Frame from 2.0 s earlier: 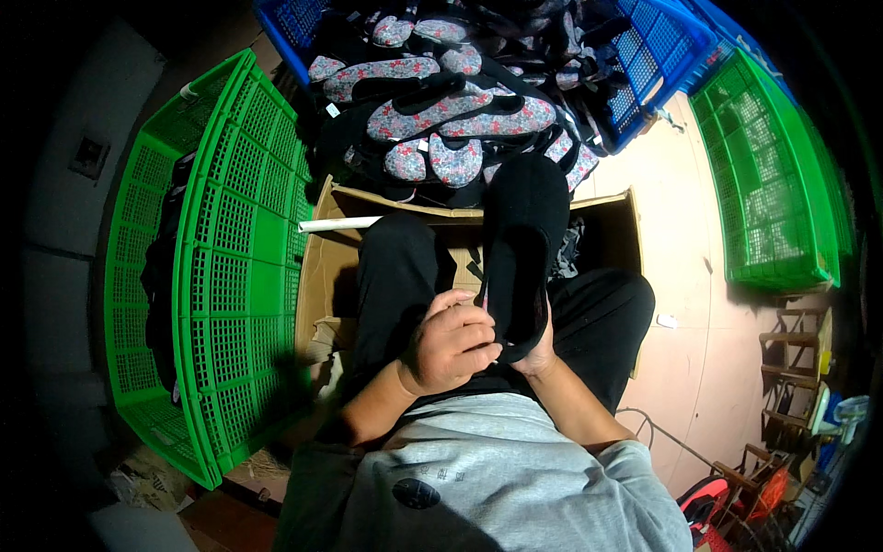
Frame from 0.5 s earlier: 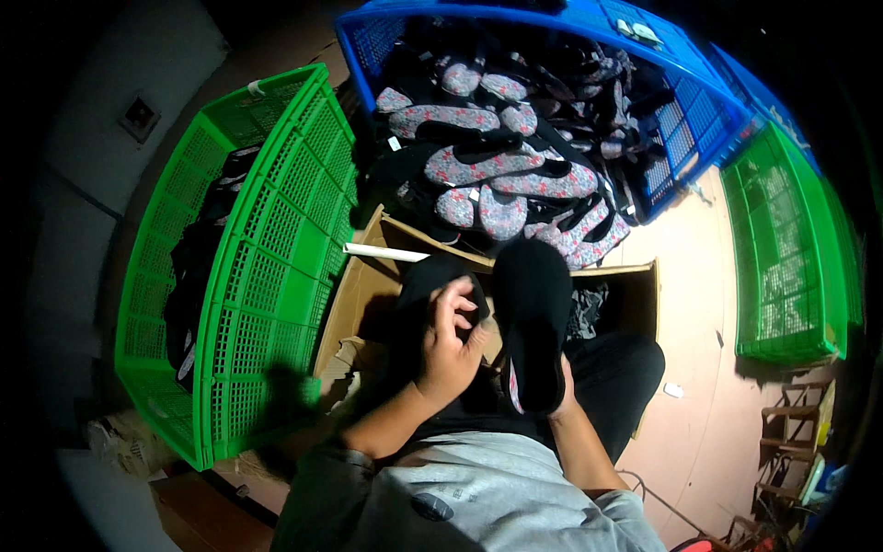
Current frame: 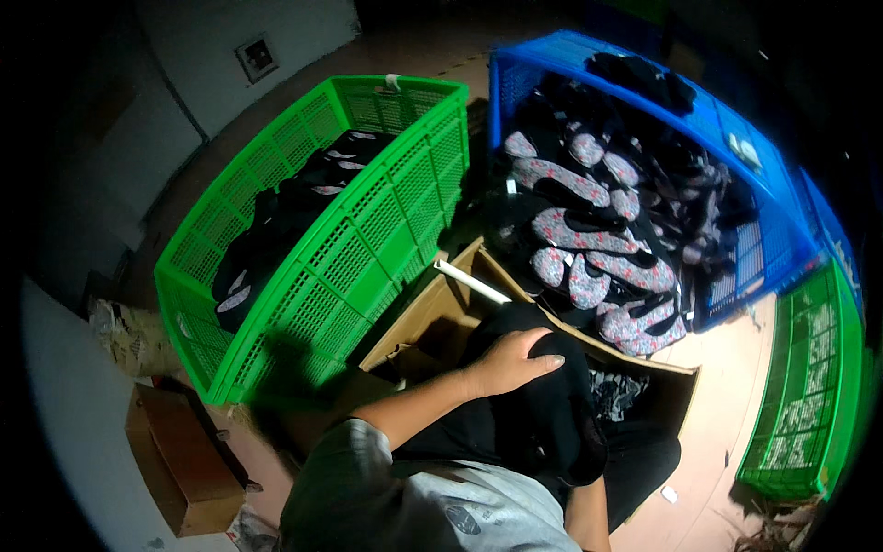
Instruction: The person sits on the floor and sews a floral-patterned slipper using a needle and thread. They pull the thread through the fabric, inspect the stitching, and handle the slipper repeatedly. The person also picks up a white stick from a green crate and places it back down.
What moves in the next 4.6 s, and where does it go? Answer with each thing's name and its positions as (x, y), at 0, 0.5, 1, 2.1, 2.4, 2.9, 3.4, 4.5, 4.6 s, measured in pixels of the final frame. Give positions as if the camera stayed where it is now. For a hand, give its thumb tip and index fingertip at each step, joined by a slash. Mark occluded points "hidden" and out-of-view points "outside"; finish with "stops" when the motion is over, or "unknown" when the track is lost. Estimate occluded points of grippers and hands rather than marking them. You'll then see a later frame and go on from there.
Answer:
black slipper upper: (555, 403) (266, 151) hidden hidden hidden hidden hidden hidden hidden
floral-patterned slipper upper: (581, 232) (581, 232) (581, 232) (586, 234) (581, 246) (566, 350) (500, 419) (485, 422) (485, 422)
left hand: (556, 360)/(554, 336) (283, 231)/(272, 224) (397, 241)/(369, 224) (562, 253)/(573, 223) (563, 251)/(560, 251) (524, 369)/(527, 357) (475, 452)/(475, 442) (535, 397)/(534, 394) (532, 395)/(532, 392)
right hand: (585, 413)/(564, 409) (583, 408)/(574, 410) (579, 410)/(571, 413) (565, 407)/(552, 402) (567, 407)/(555, 403) (571, 408)/(559, 400) (550, 411)/(541, 396) stops

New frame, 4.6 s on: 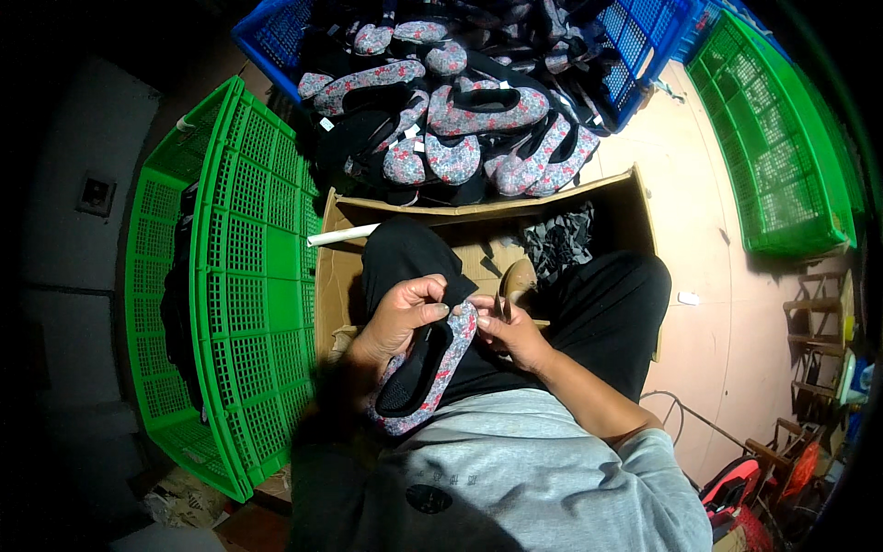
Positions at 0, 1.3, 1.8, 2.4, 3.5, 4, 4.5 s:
small thread snips: (504, 309) (534, 279) (542, 277) (491, 318) (481, 320) (478, 321) (472, 328)
left hand: (446, 313)/(443, 311) (469, 278)/(477, 291) (484, 310)/(482, 304) (476, 293)/(472, 292) (476, 294)/(477, 290) (473, 272)/(485, 262) (451, 284)/(448, 292)
right hand: (479, 315)/(470, 306) (511, 275)/(507, 292) (524, 270)/(514, 283) (505, 318)/(500, 328) (482, 327)/(483, 328) (488, 336)/(483, 336) (488, 351)/(478, 339)

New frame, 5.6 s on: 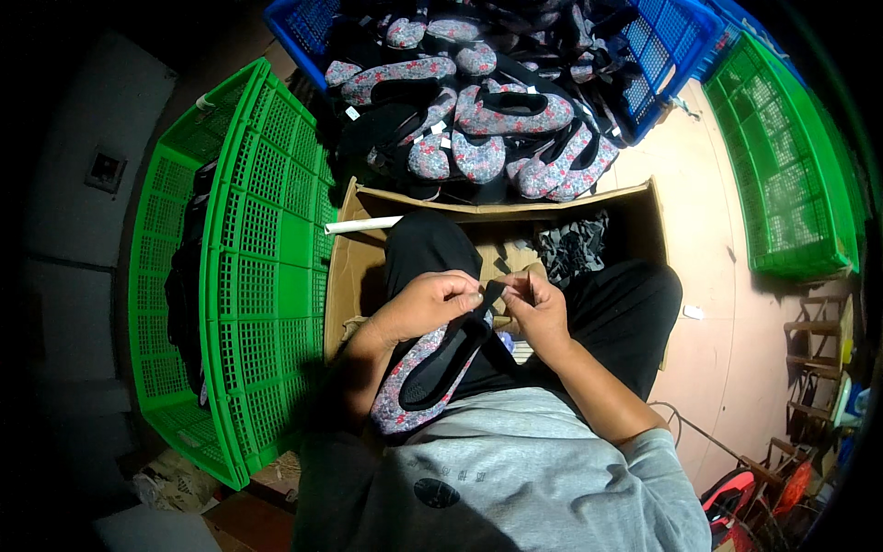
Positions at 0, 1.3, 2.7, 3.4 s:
small thread snips: (530, 291) (502, 318) (500, 317) (502, 306)
right hand: (503, 296)/(500, 285) (512, 324)/(508, 332) (509, 328)/(506, 331) (500, 319)/(503, 325)

